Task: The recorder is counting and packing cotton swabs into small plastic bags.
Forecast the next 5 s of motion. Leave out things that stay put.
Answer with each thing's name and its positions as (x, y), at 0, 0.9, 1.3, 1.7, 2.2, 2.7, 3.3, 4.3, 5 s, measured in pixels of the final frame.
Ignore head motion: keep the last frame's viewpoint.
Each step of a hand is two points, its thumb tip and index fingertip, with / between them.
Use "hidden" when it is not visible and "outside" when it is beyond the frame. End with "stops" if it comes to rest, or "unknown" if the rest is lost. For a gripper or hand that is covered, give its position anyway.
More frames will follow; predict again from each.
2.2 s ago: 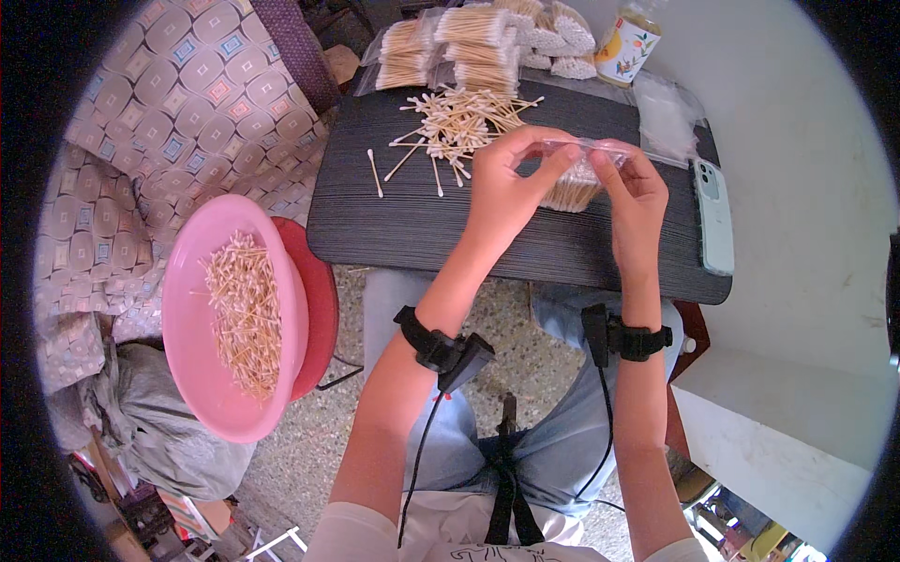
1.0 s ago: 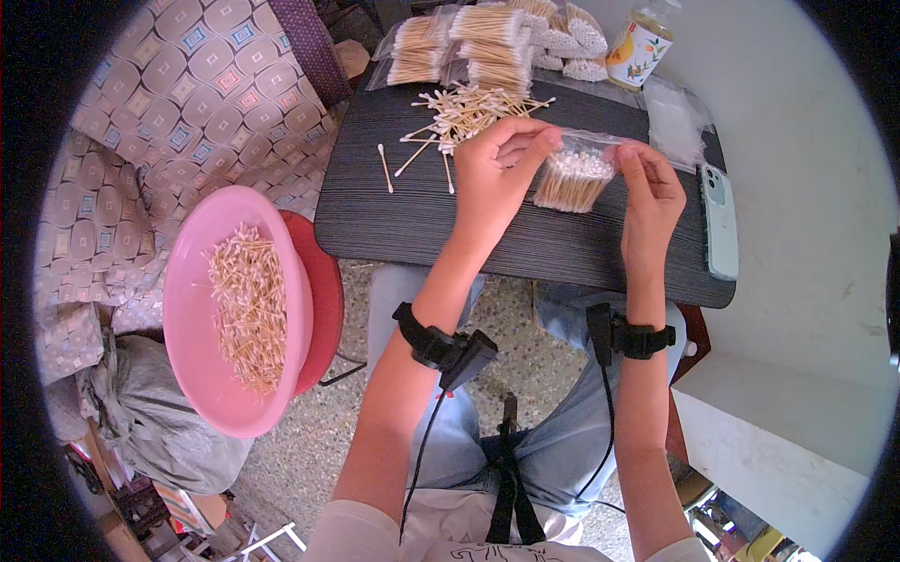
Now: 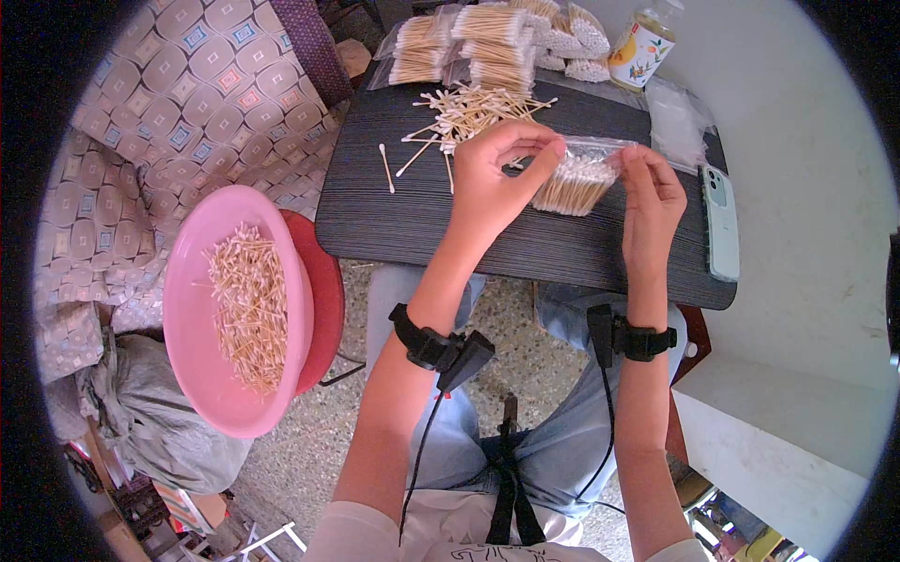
clear bag filled with cotton swabs: (578, 178) (577, 179) (582, 181) (578, 180) (576, 180) (578, 181) (577, 190) (566, 164) (598, 79)
left hand: (559, 147)/(553, 138) (568, 149)/(564, 137) (580, 153)/(574, 140) (578, 149)/(573, 138) (568, 144)/(567, 134) (575, 161)/(573, 149) (571, 159)/(575, 150) (547, 130)/(545, 138) (517, 123)/(498, 100)
right hand: (630, 155)/(625, 148) (608, 154)/(606, 144) (609, 152)/(607, 142) (600, 151)/(597, 142) (601, 146)/(593, 143) (607, 147)/(599, 132) (591, 162)/(577, 149) (596, 151)/(583, 146) (606, 101)/(611, 76)

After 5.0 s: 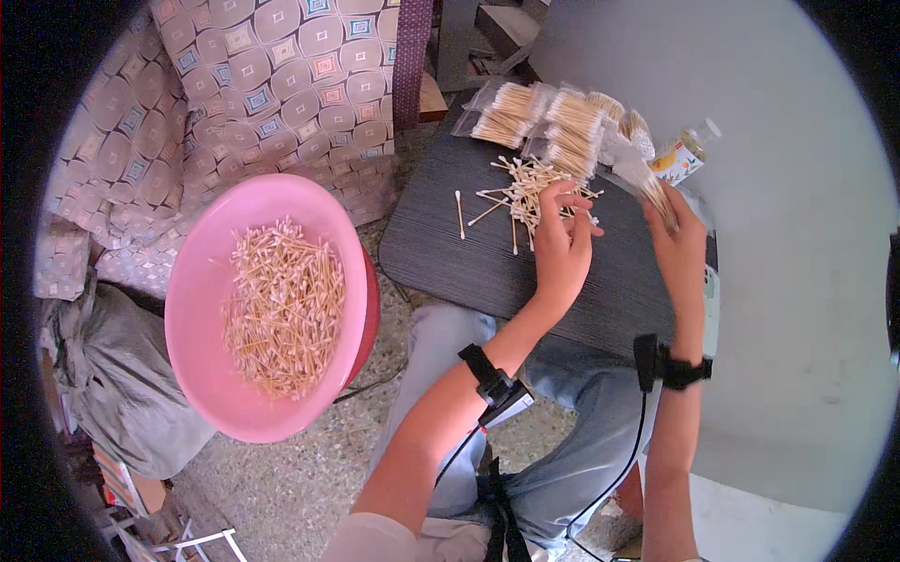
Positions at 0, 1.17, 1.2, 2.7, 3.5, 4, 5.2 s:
clear bag filled with cotton swabs: (651, 190) (642, 184) (634, 183) (616, 181) stops
empty clear zip bag: hidden hidden hidden hidden (683, 235) (659, 249) (618, 254)
left hand: (582, 209)/(571, 185) (605, 233)/(609, 217) (605, 233)/(610, 218) (630, 260)/(634, 263) (609, 261)/(612, 265) (633, 272)/(632, 249) (620, 254)/(614, 257)
right hand: (650, 207)/(657, 186) (654, 190)/(655, 176) (653, 191)/(652, 175) (594, 219)/(591, 197) (671, 254)/(673, 252) (687, 246)/(687, 250) (624, 273)/(627, 257)

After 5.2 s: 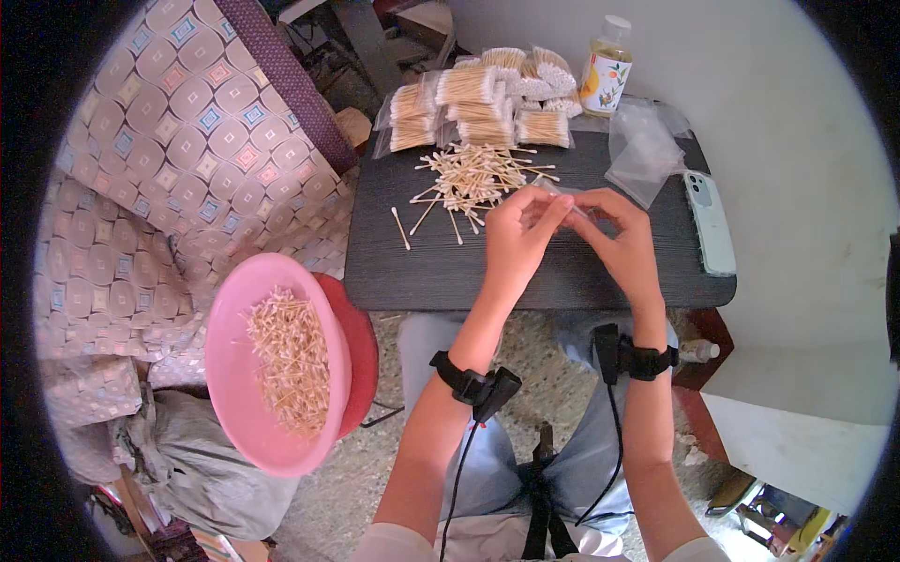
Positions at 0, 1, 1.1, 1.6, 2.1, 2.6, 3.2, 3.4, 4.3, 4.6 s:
empty clear zip bag: (562, 201) (560, 201) (560, 201) (560, 188) (551, 179) (578, 191) (570, 184) (565, 186) (579, 184) (614, 175)
left hand: (563, 200)/(563, 205) (566, 199)/(562, 202) (566, 199)/(562, 200) (553, 184)/(551, 184) (555, 188)/(553, 187) (567, 206)/(556, 204) (548, 210)/(546, 198) (542, 206)/(541, 197) (551, 205)/(555, 192) (576, 208)/(572, 185)
right hand: (575, 218)/(574, 200) (576, 199)/(577, 196) (575, 200)/(575, 198) (569, 202)/(568, 186) (569, 196)/(572, 182) (599, 180)/(603, 174) (586, 203)/(585, 183) (577, 205)/(574, 189) (582, 215)/(589, 201) (620, 203)/(625, 191)

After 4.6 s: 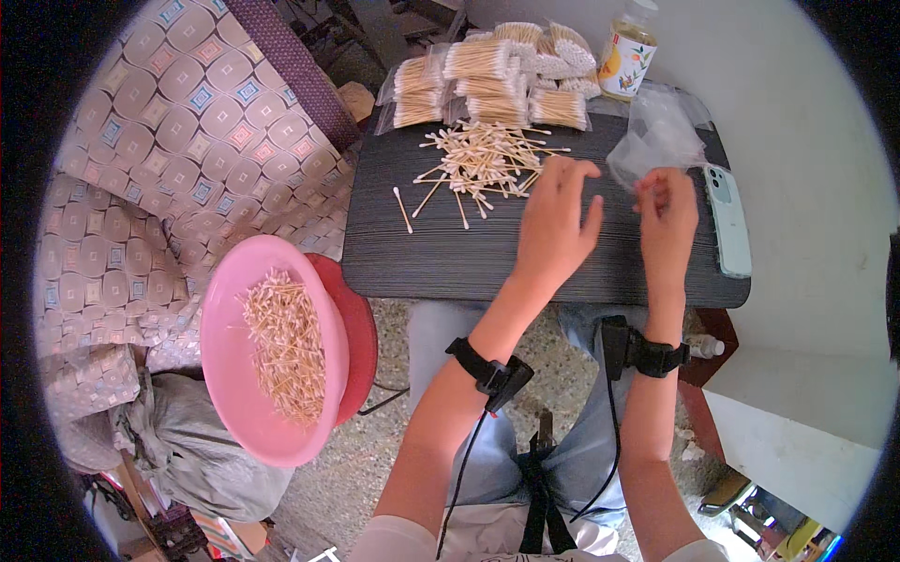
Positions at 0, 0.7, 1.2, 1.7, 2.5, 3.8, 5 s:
bunch of cotton swabs: (488, 156) (494, 159) (495, 160) (506, 156) (524, 154) (503, 162) (519, 155)
left hand: (591, 197)/(589, 172) (483, 170)/(483, 148) (488, 174)/(496, 154) (496, 162)/(489, 142) (507, 148)/(492, 135) (498, 136)/(495, 122) (527, 139)/(552, 156)
right hand: (637, 194)/(644, 182) (499, 201)/(530, 142) (507, 184)/(520, 167) (532, 185)/(536, 181) (547, 163)/(556, 173) (517, 188)/(521, 182) (515, 193)/(539, 136)

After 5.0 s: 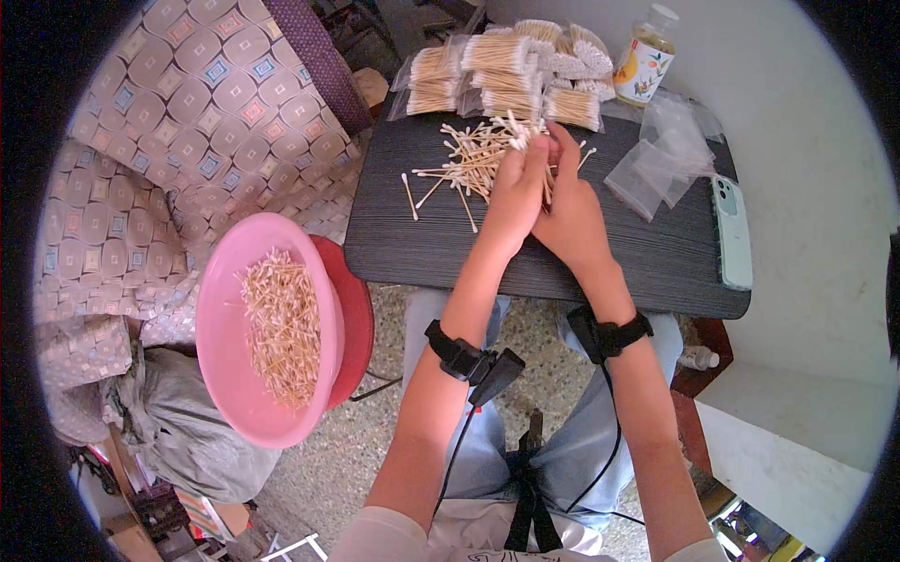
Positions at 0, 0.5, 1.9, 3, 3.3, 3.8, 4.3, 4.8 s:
bunch of cotton swabs: (530, 149) (508, 154) (577, 206) (567, 183) (521, 189) (513, 183) (571, 211) (530, 185)
left hand: (539, 134)/(562, 153) (520, 134)/(536, 141) (575, 212)/(577, 179) (597, 185)/(581, 167) (510, 125)/(535, 162) (502, 128)/(533, 147) (581, 214)/(573, 178) (547, 156)/(562, 178)
right hand: (523, 187)/(551, 132) (527, 183)/(563, 125) (597, 145)/(569, 111) (639, 125)/(600, 100) (538, 183)/(538, 122) (542, 156)/(550, 117) (585, 164)/(562, 109) (622, 141)/(606, 102)

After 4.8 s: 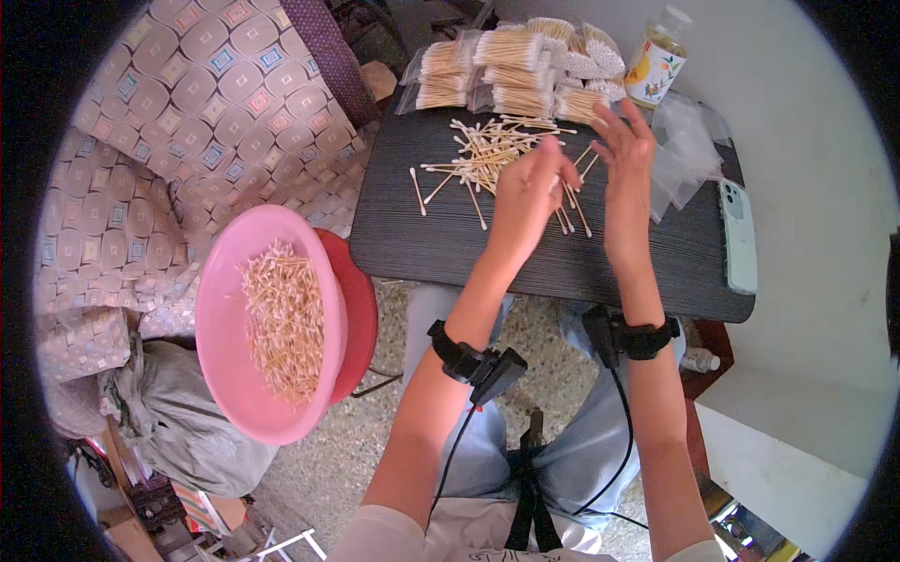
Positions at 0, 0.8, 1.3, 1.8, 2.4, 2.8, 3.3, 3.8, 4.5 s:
bunch of cotton swabs: (543, 183) (521, 174) (505, 179) (525, 175) (503, 160) (508, 157) (558, 187) (554, 193) (517, 169)
left hand: (561, 154)/(575, 177) (511, 131)/(534, 126) (464, 126)/(504, 112) (559, 137)/(550, 184) (503, 117)/(527, 160) (527, 122)/(545, 184) (590, 163)/(590, 163) (592, 198)/(585, 191) (534, 124)/(558, 155)
right hand: (637, 142)/(621, 102) (577, 155)/(524, 139) (586, 152)/(528, 141) (579, 150)/(544, 129) (517, 196)/(522, 167) (525, 193)/(515, 192) (606, 146)/(560, 149) (540, 191)/(557, 115) (545, 192)/(559, 133)

